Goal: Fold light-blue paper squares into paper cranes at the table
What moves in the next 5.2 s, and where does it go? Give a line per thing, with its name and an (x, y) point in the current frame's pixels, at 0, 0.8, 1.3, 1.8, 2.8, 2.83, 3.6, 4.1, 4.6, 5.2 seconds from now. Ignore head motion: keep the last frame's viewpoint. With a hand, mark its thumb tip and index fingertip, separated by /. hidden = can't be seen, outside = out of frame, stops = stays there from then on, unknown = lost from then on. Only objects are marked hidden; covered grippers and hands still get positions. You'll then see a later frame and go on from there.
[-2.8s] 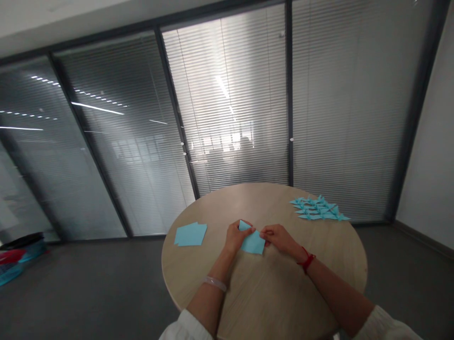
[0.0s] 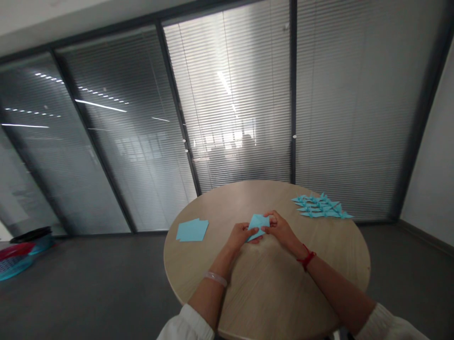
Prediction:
light-blue origami paper: (258, 226) (259, 226) (259, 227) (261, 229) (260, 223) (260, 223) (261, 228) (261, 228) (263, 234) (264, 235)
left hand: (260, 229)/(261, 231) (260, 228)/(261, 232) (260, 228)/(261, 233) (263, 232)/(263, 237) (253, 220)/(247, 226) (253, 220)/(247, 226) (252, 219)/(251, 221) (250, 218)/(249, 220) (253, 220)/(251, 221) (251, 217)/(252, 222)
right hand: (262, 228)/(265, 218) (261, 230)/(263, 220) (262, 230)/(263, 223) (262, 229)/(264, 230) (263, 224)/(264, 223) (263, 225)/(264, 224) (261, 230)/(263, 227) (261, 231)/(263, 226) (259, 234)/(262, 233) (261, 235)/(263, 235)

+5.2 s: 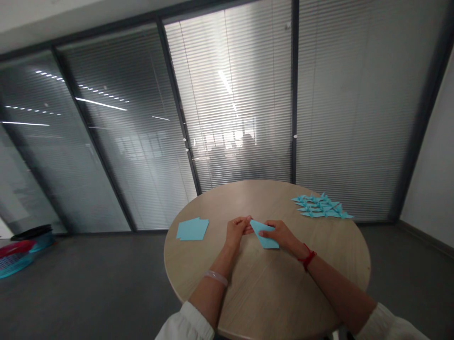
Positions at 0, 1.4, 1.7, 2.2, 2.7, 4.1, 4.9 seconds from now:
light-blue origami paper: (265, 234) (262, 232) (261, 231) (260, 229) (260, 228) (262, 220) (260, 219)
left hand: (251, 217)/(252, 221) (257, 222)/(253, 226) (258, 222)/(252, 228) (257, 222)/(255, 227) (259, 225)/(255, 231) (257, 224)/(255, 236) (254, 220)/(251, 232)
right hand: (261, 234)/(263, 234) (260, 234)/(263, 235) (260, 234)/(263, 236) (260, 232)/(262, 236) (260, 232)/(262, 236) (262, 224)/(262, 228) (265, 220)/(263, 225)

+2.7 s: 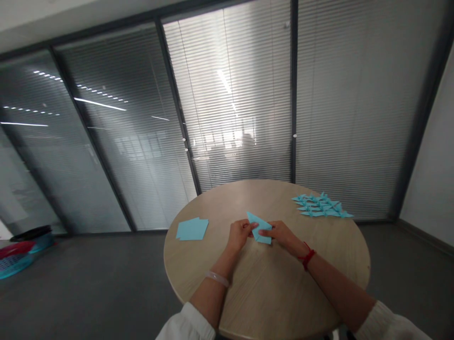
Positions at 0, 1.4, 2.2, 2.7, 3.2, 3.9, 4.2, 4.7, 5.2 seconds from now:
light-blue origami paper: (260, 228) (262, 220) (259, 218) (260, 219) (259, 216) (256, 222) (262, 232) (257, 223) (257, 221)
left hand: (259, 224)/(255, 230) (257, 224)/(255, 236) (253, 220)/(251, 231) (260, 229)/(252, 208) (257, 223)/(255, 211) (252, 220)/(252, 218) (259, 229)/(260, 227) (252, 219)/(250, 226) (246, 215)/(247, 220)
right hand: (260, 232)/(262, 235) (261, 224)/(262, 228) (265, 220)/(262, 225) (267, 217)/(263, 224) (267, 217)/(263, 224) (261, 223)/(265, 231) (263, 227)/(264, 221) (266, 219)/(264, 221) (266, 219)/(264, 221)

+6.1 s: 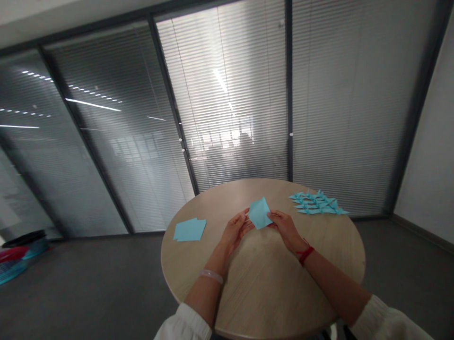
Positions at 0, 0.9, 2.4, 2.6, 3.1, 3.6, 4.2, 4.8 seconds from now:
light-blue origami paper: (260, 213) (256, 216) (259, 233) (260, 231) (265, 231) (262, 235) (259, 238) (259, 240)
left hand: (246, 215)/(250, 210) (249, 217)/(252, 216) (252, 219)/(254, 222) (250, 218)/(252, 221) (258, 227)/(256, 225) (259, 229)/(254, 227) (257, 227)/(255, 227) (256, 225)/(256, 225)
right hand: (267, 214)/(265, 214) (263, 218)/(261, 217) (261, 225)/(257, 211) (262, 221)/(261, 216) (265, 219)/(267, 219) (259, 224)/(259, 224) (258, 228)/(260, 227) (256, 231)/(257, 235)

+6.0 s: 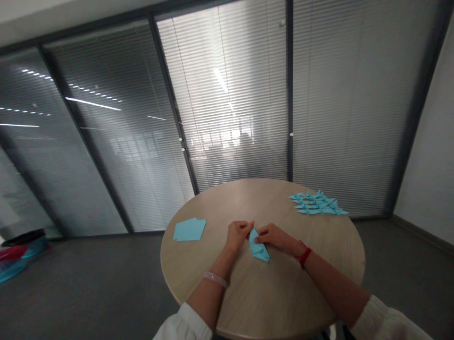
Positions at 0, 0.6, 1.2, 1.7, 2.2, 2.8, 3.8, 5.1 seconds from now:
light-blue origami paper: (258, 246) (245, 230) (261, 236) (260, 233) (262, 236) (256, 240) (258, 247) (253, 226)
left hand: (254, 221)/(251, 236) (236, 211)/(239, 217) (257, 227)/(256, 226) (256, 227)/(253, 227) (257, 227)/(255, 226) (258, 226)/(255, 227) (257, 223)/(253, 234) (242, 213)/(243, 217)
right hand: (254, 242)/(258, 245) (256, 234)/(252, 223) (261, 224)/(261, 225) (262, 218)/(261, 228) (260, 225)/(259, 228) (258, 230)/(258, 230) (255, 238)/(256, 241) (259, 225)/(257, 225)

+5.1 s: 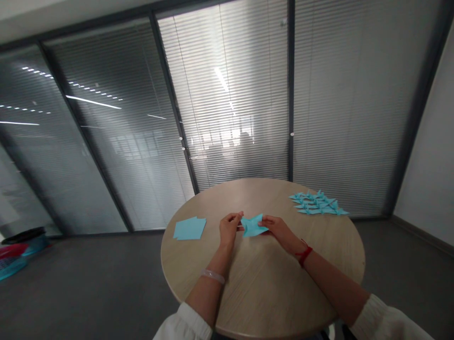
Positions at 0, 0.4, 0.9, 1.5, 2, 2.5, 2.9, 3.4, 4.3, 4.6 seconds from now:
light-blue origami paper: (253, 226) (259, 235) (260, 239) (256, 241) (256, 245) (255, 235) (251, 226) (256, 225) (258, 216) (257, 215)
left hand: (242, 212)/(243, 217) (256, 227)/(256, 226) (257, 229)/(254, 235) (256, 225)/(254, 231) (256, 224)/(255, 229) (249, 216)/(247, 224) (240, 212)/(240, 219) (251, 219)/(247, 216) (250, 220)/(250, 213) (247, 218)/(248, 211)
right hand: (259, 224)/(257, 225) (260, 225)/(260, 223) (260, 227)/(260, 227) (258, 228)/(260, 232) (257, 231)/(259, 235) (259, 224)/(257, 231) (259, 225)/(255, 226) (262, 220)/(259, 218) (267, 216)/(266, 212) (267, 217)/(267, 213)

